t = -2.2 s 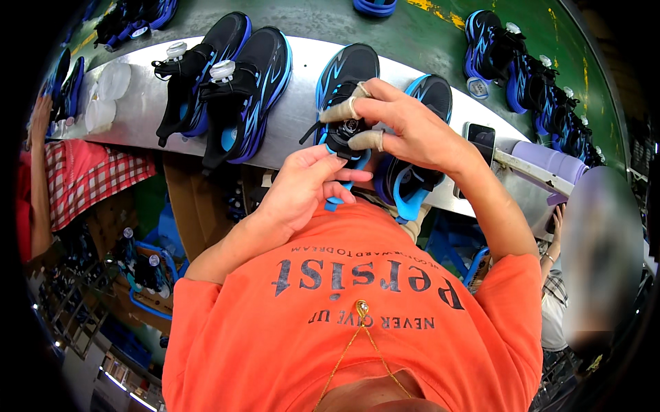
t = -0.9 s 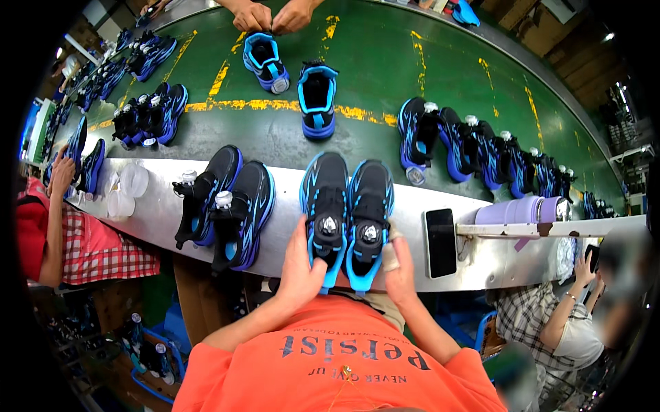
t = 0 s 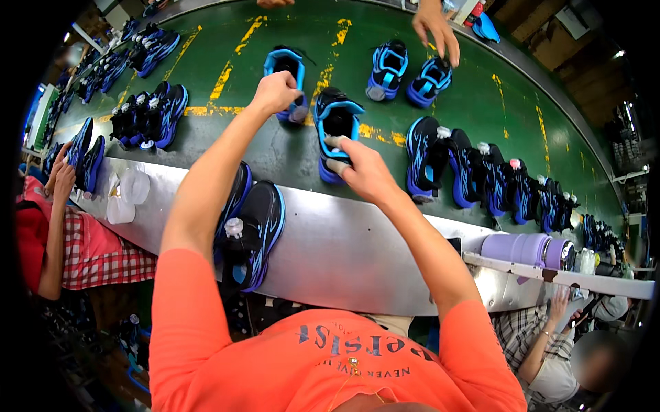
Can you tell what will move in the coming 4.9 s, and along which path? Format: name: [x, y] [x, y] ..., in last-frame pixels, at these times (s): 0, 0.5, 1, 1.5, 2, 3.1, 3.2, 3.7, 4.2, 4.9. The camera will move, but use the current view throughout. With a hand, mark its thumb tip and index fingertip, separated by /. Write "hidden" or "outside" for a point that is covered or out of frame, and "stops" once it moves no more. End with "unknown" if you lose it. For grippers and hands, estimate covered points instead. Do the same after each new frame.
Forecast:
black sneaker with light blue collar: [287, 80] [339, 261] [353, 275] [357, 272] [361, 278] [359, 277] [359, 275] [359, 291] [354, 282] [349, 290]
black sneaker with light blue collar: [336, 132] [390, 269] [401, 291] [404, 287] [411, 295] [405, 296] [406, 294] [400, 294] [398, 295] [391, 306]
left hand: [299, 95]/[293, 90] [333, 332]/[331, 316] [341, 285]/[362, 271] [338, 306]/[358, 293] [345, 310]/[361, 298] [368, 302]/[385, 281] [368, 299]/[384, 279] [354, 283]/[359, 272] [347, 292]/[354, 283] [322, 305]/[328, 264]
right hand: [333, 164]/[331, 142] [373, 331]/[371, 310] [404, 286]/[401, 263] [391, 310]/[388, 292] [397, 309]/[398, 283] [396, 308]/[399, 288] [401, 313]/[401, 296] [387, 312]/[381, 297] [397, 316]/[393, 297] [374, 303]/[371, 274]

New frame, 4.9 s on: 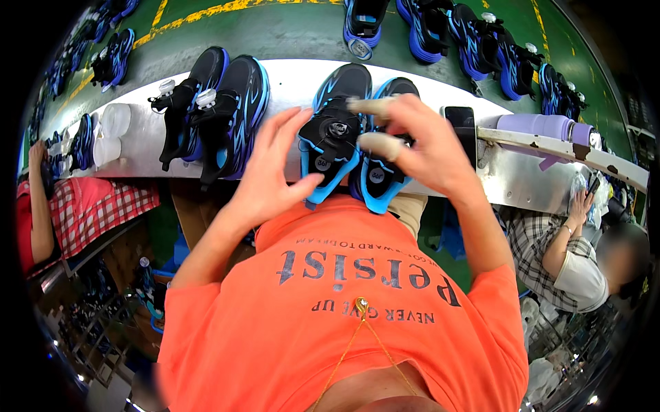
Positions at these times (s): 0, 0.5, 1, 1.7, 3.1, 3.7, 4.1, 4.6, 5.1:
black sneaker with light blue collar: [387, 149] [387, 149] [394, 140] [396, 141] [399, 135] stops
left hand: [308, 167]/[309, 112] [287, 139]/[299, 118] [337, 149]/[346, 137] [340, 146]/[355, 129] [391, 176]/[397, 185] stops
right hand: [366, 146]/[358, 112] [336, 160]/[322, 136] [400, 168]/[394, 141] [395, 164]/[394, 137] [399, 164]/[397, 142] [393, 163]/[394, 142] [393, 163]/[398, 143] [397, 168]/[394, 145] [398, 169]/[394, 150]

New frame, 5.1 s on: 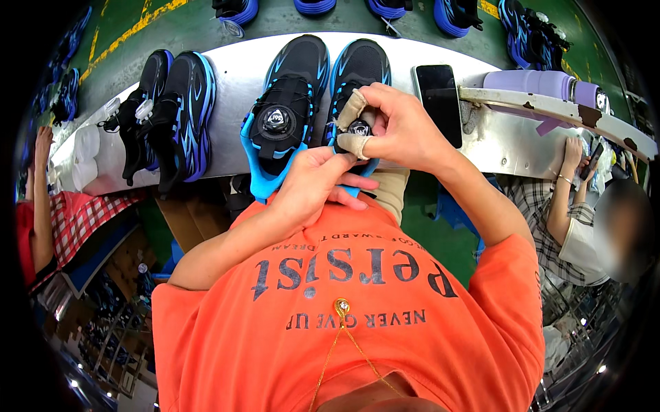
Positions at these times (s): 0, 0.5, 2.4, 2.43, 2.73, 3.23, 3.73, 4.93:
black sneaker with light blue collar: [285, 111] [285, 111] [277, 115] [277, 115] [275, 115] [273, 115] [265, 107] [280, 90]
black sneaker with light blue collar: [358, 105] [358, 107] [342, 113] [342, 113] [342, 113] [342, 113] [342, 113] [339, 97]
black and blue sneaker with white dial: [388, 8] [388, 8] [388, 8] [388, 8] [388, 8] [388, 8] [388, 8] outside
left hand: [354, 151]/[365, 159] [356, 152]/[365, 159] [284, 139]/[289, 97] [285, 140]/[291, 98] [286, 141]/[283, 94] [290, 145]/[305, 119] [268, 143]/[288, 145] [333, 163]/[337, 153]
right hand: [355, 143]/[349, 122] [368, 144]/[357, 118] [268, 73]/[264, 54] [269, 74]/[265, 54] [271, 72]/[266, 54] [274, 73]/[267, 54] [291, 132]/[272, 114] [302, 4]/outside

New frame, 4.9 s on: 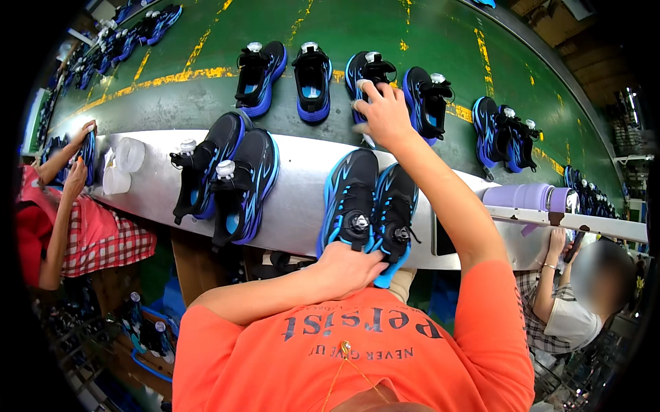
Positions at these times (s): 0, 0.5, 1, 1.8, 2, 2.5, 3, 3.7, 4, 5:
black sneaker with light blue collar: [350, 204] [374, 33] [374, 33] hidden hidden hidden hidden hidden hidden hidden
black sneaker with light blue collar: [394, 218] [406, 37] [406, 37] hidden hidden hidden hidden hidden hidden hidden
black and blue sneaker with white dial: [260, 77] [260, 77] [274, 81] [353, 230] [352, 229] [336, 183] stops
black and blue sneaker with white dial: [312, 83] [312, 83] [321, 93] [391, 225] [391, 226] [371, 224] [380, 225] [377, 216] [373, 217] [370, 219]
black and blue sneaker with white dial: [368, 84] [388, 62] stops
black and blue sneaker with white dial: [426, 102] [456, 122] [408, 98] stops
left hand: [377, 269]/[378, 261] [378, 12]/[372, 9] [284, 92]/[275, 88] [346, 229]/[365, 206] [342, 236]/[368, 212] [311, 200]/[313, 181] [358, 215]/[361, 208] [371, 243]/[367, 254] [372, 246]/[373, 254] [376, 252]/[377, 257]
right hand: [363, 121]/[358, 105] [448, 94]/[451, 80] [319, 125]/[329, 111] [397, 219]/[397, 189] [396, 222]/[397, 196] [413, 238]/[405, 215] [383, 243]/[379, 220] [383, 235]/[384, 211] [388, 233]/[384, 213] [386, 242]/[382, 219]

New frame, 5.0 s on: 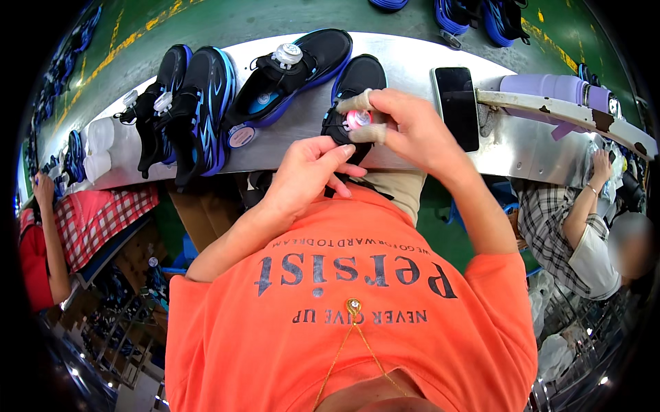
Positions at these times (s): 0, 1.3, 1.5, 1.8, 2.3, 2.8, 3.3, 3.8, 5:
black and blue sneaker with white dial: [289, 75] [289, 75] [289, 75] [286, 93] [303, 90] [305, 95] [319, 90] [319, 94] [330, 94]
black and blue sneaker with white dial: [353, 113] [360, 112] [371, 126] stops
left hand: [351, 149]/[357, 157] [345, 162]/[356, 167] [235, 99]/[229, 73] [266, 99]/[269, 88] [275, 96]/[272, 98] [305, 119]/[299, 125] [314, 115]/[304, 121] [313, 119]/[302, 128] [332, 114]/[324, 120]
right hand: [359, 135]/[348, 106] [355, 134]/[352, 108] [367, 83]/[351, 71] [319, 111]/[282, 68] [317, 114]/[293, 84] [312, 101]/[304, 83] unknown

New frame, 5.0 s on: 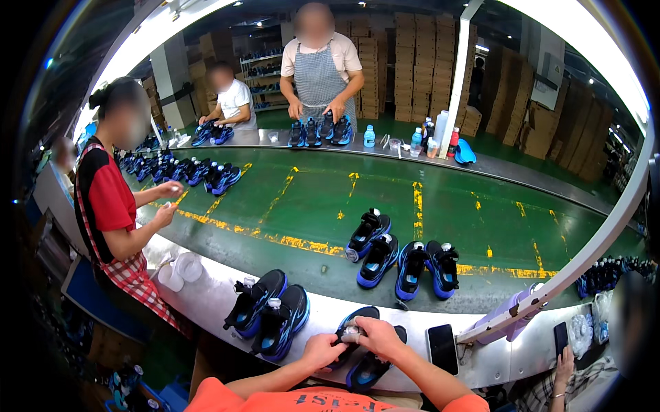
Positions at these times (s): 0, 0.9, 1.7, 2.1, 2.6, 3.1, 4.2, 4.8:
black and blue sneaker with white dial: [368, 233] [368, 233] [368, 233] [368, 233] [368, 233] [368, 233] [353, 241] [431, 257]
black and blue sneaker with white dial: [377, 261] [377, 261] [377, 261] [377, 261] [377, 261] [366, 253] [372, 257] [448, 270]
black and blue sneaker with white dial: [410, 270] [410, 270] [410, 270] [410, 270] [410, 270] [410, 270] [405, 257] [465, 280]
black and blue sneaker with white dial: [442, 269] [442, 269] [442, 269] [442, 269] [442, 269] [442, 269] [428, 265] [480, 285]
left hand: [349, 344]/[343, 349] [354, 350]/[351, 356] [354, 351]/[352, 357] [355, 351]/[353, 358] [353, 354]/[352, 357] [358, 354]/[355, 362] [361, 354]/[359, 360] [356, 348]/[360, 356]
right hand: [349, 339]/[351, 327] [360, 328]/[352, 323] [363, 327]/[354, 325] [365, 328]/[356, 325] [365, 329]/[356, 326] [358, 276]/[361, 260] [363, 275]/[374, 268] [378, 316]/[373, 312]

